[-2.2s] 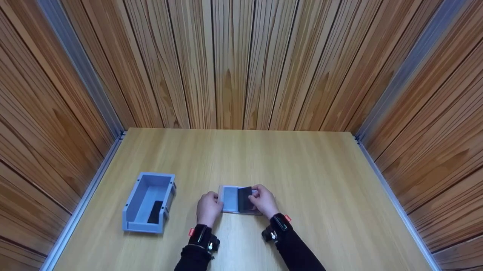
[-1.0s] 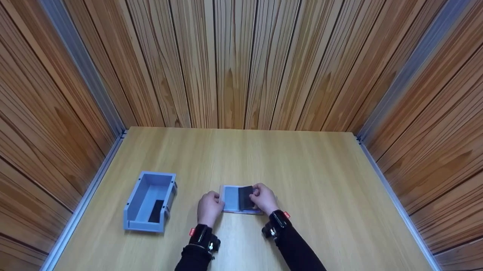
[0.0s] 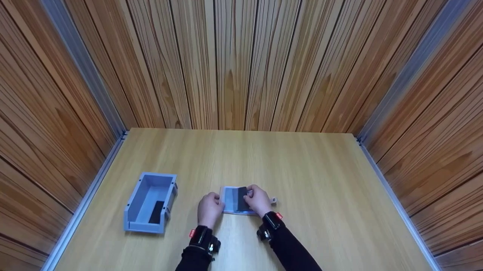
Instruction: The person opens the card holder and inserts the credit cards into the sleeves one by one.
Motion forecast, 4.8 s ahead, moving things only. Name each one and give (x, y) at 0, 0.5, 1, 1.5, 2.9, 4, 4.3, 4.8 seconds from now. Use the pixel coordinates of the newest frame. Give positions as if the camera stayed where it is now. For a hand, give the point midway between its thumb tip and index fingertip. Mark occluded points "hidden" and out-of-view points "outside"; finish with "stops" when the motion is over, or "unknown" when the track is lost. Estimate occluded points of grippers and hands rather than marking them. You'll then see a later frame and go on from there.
left hand: (224, 202) (223, 202) (223, 202) (224, 202) (224, 203) (218, 196) (208, 188) (190, 181)
right hand: (249, 194) (246, 195) (244, 196) (245, 196) (264, 196) stops

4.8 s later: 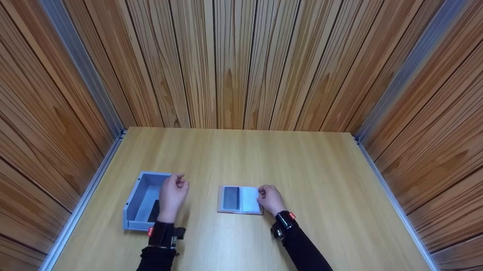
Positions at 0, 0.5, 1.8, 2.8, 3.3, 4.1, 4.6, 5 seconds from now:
black credit card: (154, 212) hidden (155, 213) (156, 209) (155, 206) (151, 187) (166, 181) (193, 188)
left hand: (189, 180) (167, 181) (161, 204) (160, 206) (158, 203) (151, 178) (166, 173) (192, 181)

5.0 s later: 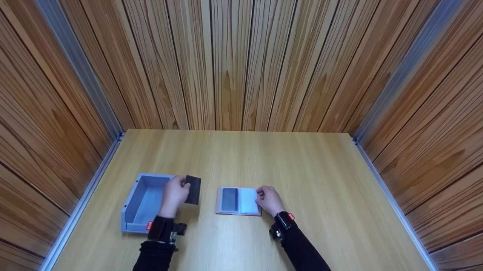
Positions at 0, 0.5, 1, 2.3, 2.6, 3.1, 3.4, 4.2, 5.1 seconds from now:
black credit card: (192, 190) (212, 197) (228, 203) (235, 199) (240, 200) (241, 200) (245, 200) stops
left hand: (191, 182) (210, 190) (227, 197) (234, 194) (238, 195) (240, 194) (243, 195) (241, 195) (224, 192)

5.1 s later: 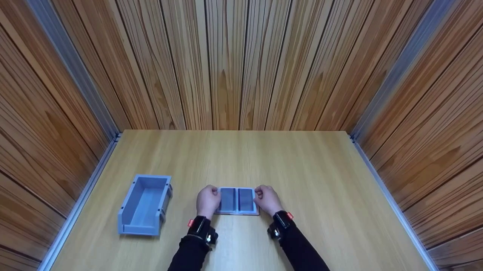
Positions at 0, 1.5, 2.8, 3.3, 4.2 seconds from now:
pink card holder with clear sleeves: (237, 201) (237, 201) (237, 201) (242, 200) (248, 200)
left hand: (221, 192) (218, 197) (218, 195) (233, 189) (248, 200)
right hand: (259, 196) (266, 194) (273, 199) stops

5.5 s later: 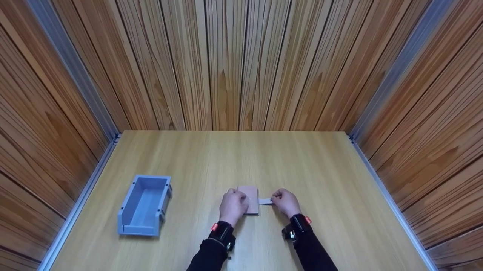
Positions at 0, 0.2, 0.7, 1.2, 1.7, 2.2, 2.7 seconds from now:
right hand: (277, 199) (277, 201) (267, 197) (259, 197) (257, 197) stops

